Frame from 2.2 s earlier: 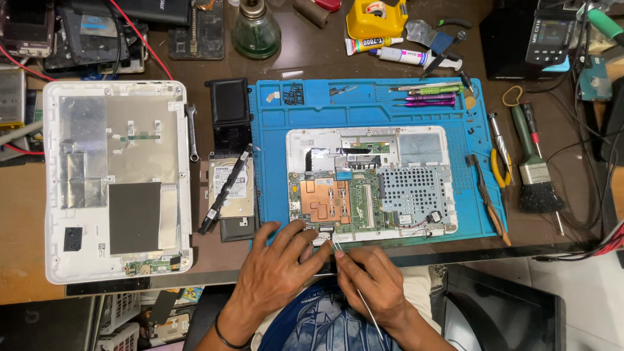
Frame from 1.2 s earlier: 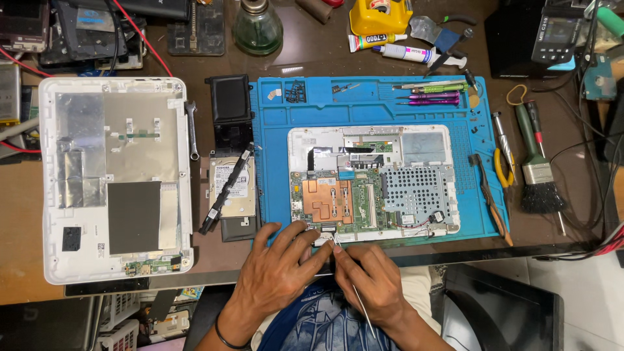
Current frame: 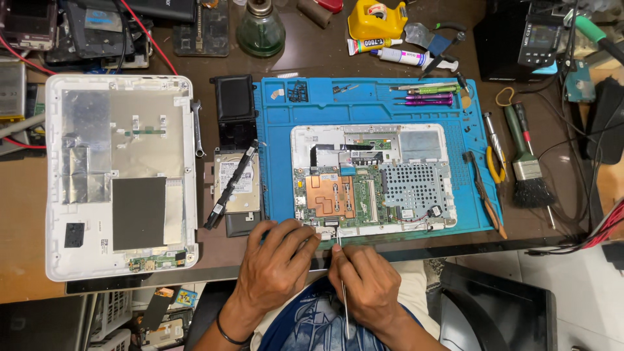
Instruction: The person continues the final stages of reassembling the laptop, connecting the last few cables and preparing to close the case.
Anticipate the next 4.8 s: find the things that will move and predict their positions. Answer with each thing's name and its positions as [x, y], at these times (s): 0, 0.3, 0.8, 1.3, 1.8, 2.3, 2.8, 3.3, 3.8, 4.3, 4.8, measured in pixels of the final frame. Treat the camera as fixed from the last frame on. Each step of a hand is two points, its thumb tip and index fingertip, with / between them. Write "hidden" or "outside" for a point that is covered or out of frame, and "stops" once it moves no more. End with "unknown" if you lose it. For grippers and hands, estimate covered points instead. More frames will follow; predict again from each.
metal tweezers: [343, 285] [350, 288] [348, 285] [360, 289] [362, 277] [364, 274] [402, 272] [398, 257] hidden hidden hidden
left hand: [310, 248]/[317, 238] [302, 243]/[309, 236] [313, 253]/[328, 233] [316, 246]/[332, 231] [329, 243]/[323, 229] [326, 239]/[326, 230] [321, 244]/[314, 230] [317, 241]/[312, 231] [303, 239]/[311, 225] stops
right hand: [334, 250]/[337, 253] [338, 251]/[339, 250] [336, 251]/[338, 249] [343, 258]/[346, 257] [342, 250]/[342, 239] [340, 247]/[343, 241] [364, 257]/[370, 247] [462, 282]/[392, 229] [339, 257]/[330, 234] [331, 246]/[335, 233] [332, 245]/[338, 234]

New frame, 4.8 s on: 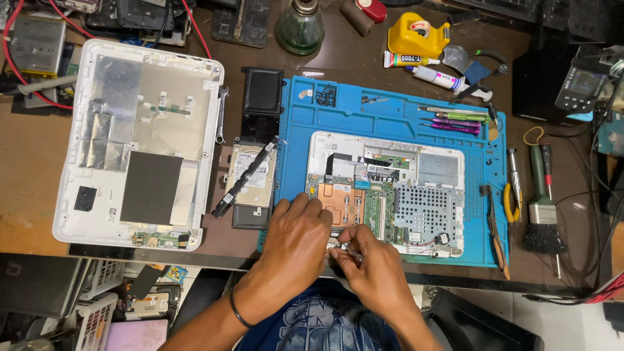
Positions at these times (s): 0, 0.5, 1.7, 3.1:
brown toothbrush: [494, 232] [494, 232] [494, 232] [490, 210]
left hand: [310, 246]/[322, 231] [321, 249]/[323, 228] [320, 246]/[322, 244] [302, 241]/[317, 230]
right hand: [337, 254]/[345, 244] [392, 255]/[356, 224] [371, 247]/[370, 235] [496, 216]/[499, 205]

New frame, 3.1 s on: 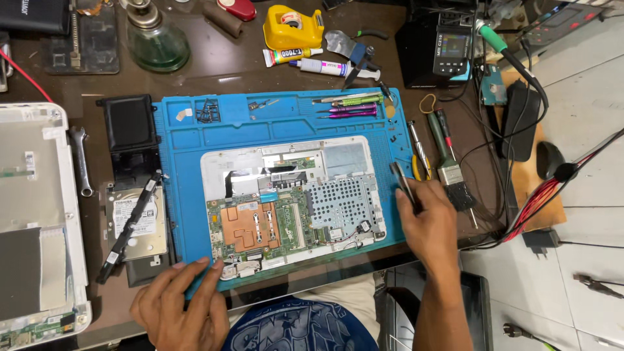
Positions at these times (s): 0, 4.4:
metal tweezers: [406, 185] [391, 197]
left hand: [208, 279]/[220, 264] [262, 325]/[250, 305]
right hand: [401, 193]/[403, 181] [409, 156]/[413, 157]

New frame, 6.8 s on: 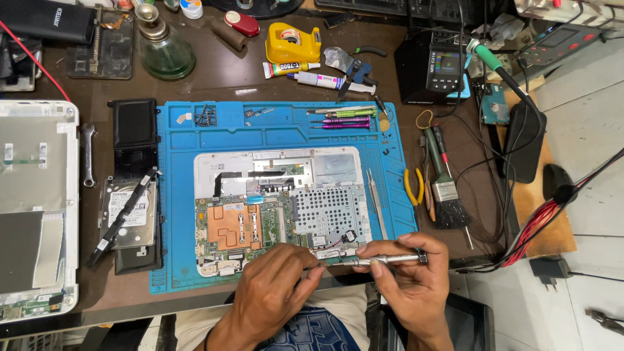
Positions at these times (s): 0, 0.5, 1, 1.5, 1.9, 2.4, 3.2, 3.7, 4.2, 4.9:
silver-handled precision tool: [384, 259] [385, 281] [398, 266] [382, 259] [360, 254] [355, 252] [355, 256] [347, 259] stops
left hand: [321, 267]/[311, 268] [331, 274]/[315, 280] [318, 263]/[326, 249] [317, 265]/[322, 259] [320, 265]/[322, 260] [316, 262]/[318, 257] [318, 266]/[326, 254] [316, 263]/[324, 256] stops
right hand: [377, 267]/[401, 245] [383, 288]/[402, 278] [389, 270]/[410, 259] [375, 268]/[389, 252] [357, 265]/[371, 256] [361, 263]/[360, 248] [354, 270]/[372, 262] [361, 264]/[378, 264] [376, 275]/[372, 261] [361, 269]/[379, 260]

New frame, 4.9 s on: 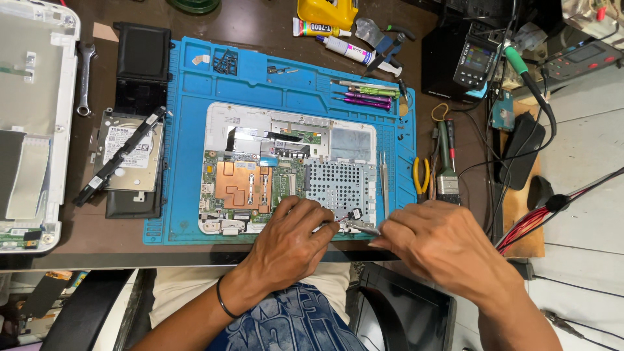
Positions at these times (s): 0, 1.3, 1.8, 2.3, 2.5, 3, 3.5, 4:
silver-handled precision tool: [368, 229] [365, 230] [360, 230] [361, 230] [360, 231] [384, 245] [383, 246] [370, 256]
left hand: [326, 232]/[335, 225] [326, 230]/[332, 224] [327, 229]/[332, 224] [326, 231]/[332, 224] [326, 230]/[331, 225] [326, 228]/[332, 225] [332, 239]/[336, 229] [335, 249]/[329, 244]
right hand: [378, 244]/[399, 237] [366, 242]/[399, 240] [376, 243]/[384, 234] [372, 239]/[399, 242] [370, 240]/[398, 242] [394, 256]/[390, 248] [392, 260]/[391, 251] [387, 272]/[388, 268]

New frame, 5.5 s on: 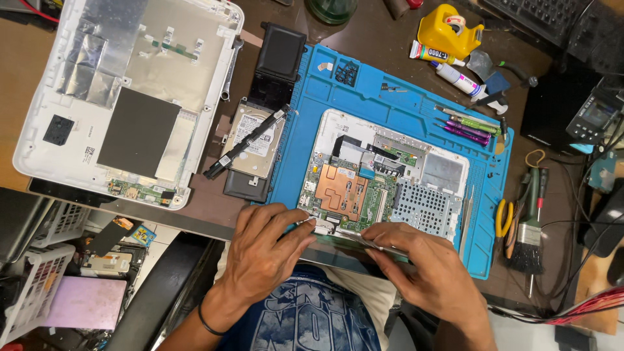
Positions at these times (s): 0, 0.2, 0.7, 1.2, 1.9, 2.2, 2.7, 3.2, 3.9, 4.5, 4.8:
silver-handled precision tool: [380, 247] [346, 234] [352, 237] hidden hidden hidden hidden hidden hidden hidden hidden
left hand: [314, 237]/[312, 225] [322, 238]/[317, 225] [324, 225]/[352, 218] [356, 254]/[348, 223] [372, 249]/[358, 231] [358, 267]/[362, 233] [365, 257]/[360, 236] [362, 251]/[356, 237] [359, 252]/[370, 232] [356, 250]/[351, 233] [341, 235]/[338, 235]
right hand: [370, 257]/[376, 241] [359, 255]/[360, 237] [350, 249]/[385, 241] [369, 243]/[356, 224] [348, 246]/[368, 231] [371, 241]/[371, 242] [376, 242]/[366, 241] [371, 242]/[368, 240] [368, 253]/[364, 252] stops

